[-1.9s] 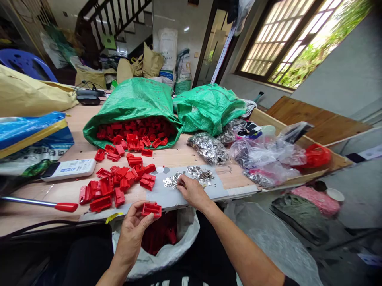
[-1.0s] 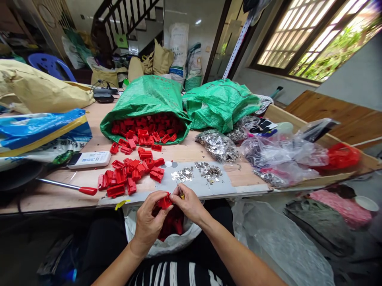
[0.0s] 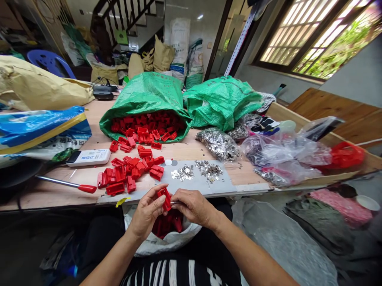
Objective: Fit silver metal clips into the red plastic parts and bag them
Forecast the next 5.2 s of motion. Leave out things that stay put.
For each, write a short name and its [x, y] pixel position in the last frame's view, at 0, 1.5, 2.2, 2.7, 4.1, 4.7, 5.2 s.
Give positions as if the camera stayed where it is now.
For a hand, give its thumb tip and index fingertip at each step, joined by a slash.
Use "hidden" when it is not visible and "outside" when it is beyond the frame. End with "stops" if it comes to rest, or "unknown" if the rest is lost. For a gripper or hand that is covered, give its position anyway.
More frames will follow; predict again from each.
red plastic housing: [164, 198] [163, 189] [163, 190] [163, 191] [163, 202] [163, 207] hidden
small yellow-handled screwdriver: [177, 203] [178, 189] [172, 194] [171, 195] hidden hidden hidden
left hand: [165, 196]/[167, 184] [166, 195]/[167, 184] [164, 195]/[167, 184] [166, 195]/[168, 186] [159, 195]/[164, 195] [161, 201]/[161, 205] [164, 208]/[164, 206]
right hand: [173, 206]/[168, 206] [181, 192]/[175, 189] [176, 195]/[172, 195] [175, 195]/[172, 196] [171, 208]/[164, 197] [170, 197]/[166, 204] [161, 177]/[160, 173]

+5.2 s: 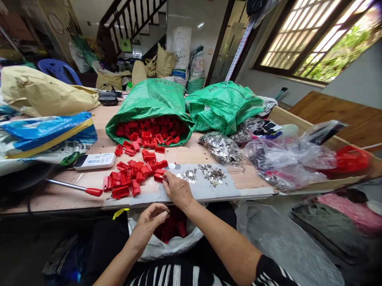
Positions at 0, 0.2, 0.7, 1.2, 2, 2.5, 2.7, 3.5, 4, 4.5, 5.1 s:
red plastic housing: [159, 177] [162, 180] [172, 212] [166, 205] [167, 209] [173, 210] [174, 212] [174, 216] stops
small yellow-handled screwdriver: hidden hidden hidden hidden [191, 190] [188, 199] [187, 202] [181, 205] [189, 200] stops
left hand: [168, 212]/[168, 210] [160, 203]/[160, 204] [172, 209]/[172, 198] [163, 202]/[166, 197] [163, 200]/[170, 202] [170, 205]/[173, 201] [171, 207]/[173, 203] [173, 209]/[173, 207] stops
right hand: [165, 181]/[164, 176] [170, 182]/[168, 179] [194, 180]/[189, 178] [198, 170]/[195, 170] [183, 194]/[185, 194] [181, 201]/[179, 202] [181, 203]/[178, 205] [180, 207]/[176, 210] [182, 204]/[181, 205] [180, 206]/[181, 208] [181, 208]/[182, 207]

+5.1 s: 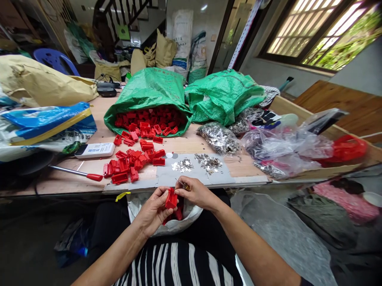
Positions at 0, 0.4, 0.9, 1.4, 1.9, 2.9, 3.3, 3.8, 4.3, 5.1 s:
red plastic housing: [171, 199] [173, 201] [175, 192] [167, 191] [165, 187] [168, 185] [170, 185] [164, 180] stops
small yellow-handled screwdriver: [184, 185] [185, 185] [188, 185] hidden hidden [183, 179] [184, 182] [180, 181] [176, 184] [176, 184]
left hand: [169, 193]/[168, 191] [171, 194]/[170, 192] [172, 188]/[175, 186] [168, 190]/[168, 182] [166, 188]/[165, 178] [171, 190]/[168, 175] [173, 190]/[170, 175] [167, 184]/[169, 173] stops
right hand: [176, 192]/[178, 192] [175, 193]/[179, 192] [179, 191]/[184, 189] [186, 175]/[184, 173] [187, 172]/[187, 171] [175, 180]/[177, 181] [177, 186]/[179, 185] [180, 184]/[176, 181] [177, 186]/[174, 185] [175, 184]/[173, 185]

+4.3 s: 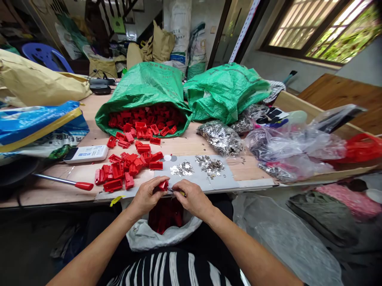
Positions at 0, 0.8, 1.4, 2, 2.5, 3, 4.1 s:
red plastic housing: [163, 185] [163, 186] [163, 187] [163, 187] [164, 187] [163, 193] [170, 202]
left hand: [164, 190]/[169, 179] [164, 190]/[168, 181] [163, 192]/[169, 182] [164, 192]/[170, 183] [165, 192]/[170, 181] [162, 189]/[160, 191] [166, 197]/[168, 197]
right hand: [176, 193]/[172, 191] [174, 191]/[171, 191] [176, 191]/[172, 192] [175, 192]/[171, 192] [172, 192]/[169, 191] [181, 199]/[174, 189] [171, 206]/[172, 198]

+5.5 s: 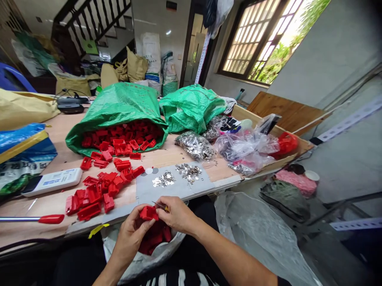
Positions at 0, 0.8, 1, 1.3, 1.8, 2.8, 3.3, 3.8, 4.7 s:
red plastic housing: [149, 213] [148, 216] [148, 216] [147, 214] [148, 212] [151, 211] [152, 213] [159, 220] [154, 219]
small yellow-handled screwdriver: [161, 207] hidden hidden hidden hidden [164, 205] [171, 200] [172, 208] [169, 209]
left hand: [154, 219]/[151, 206] [154, 220]/[148, 212] [153, 219]/[147, 210] [151, 217]/[146, 205] [152, 217]/[145, 206] [154, 215]/[152, 202] [154, 217]/[152, 205] [162, 222]/[163, 210] [157, 224]/[154, 213]
right hand: [159, 211]/[155, 212] [196, 181]/[194, 181] [199, 181]/[196, 181] [204, 184]/[200, 181] [201, 183]/[199, 184] [161, 208]/[155, 208] [163, 205]/[164, 206] [163, 214]/[169, 210] [163, 219]/[165, 212]

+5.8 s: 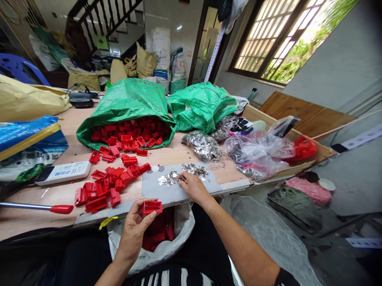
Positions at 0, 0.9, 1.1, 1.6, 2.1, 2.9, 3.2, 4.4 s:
red plastic housing: [152, 207] [157, 204] [156, 203] [156, 204] [159, 209] [159, 208] [161, 208] hidden
small yellow-handled screwdriver: hidden [173, 201] [173, 200] [172, 208] [171, 215] [178, 212] [177, 212] hidden
left hand: [154, 211]/[150, 201] [158, 208]/[155, 190] [156, 205]/[154, 189] [156, 205]/[155, 189] [159, 207]/[158, 193] stops
right hand: [181, 181]/[178, 180] [162, 207]/[166, 203] [164, 204]/[168, 204] [168, 214]/[163, 209] [170, 218]/[164, 217] [169, 218]/[168, 214] [169, 216]/[167, 215] unknown

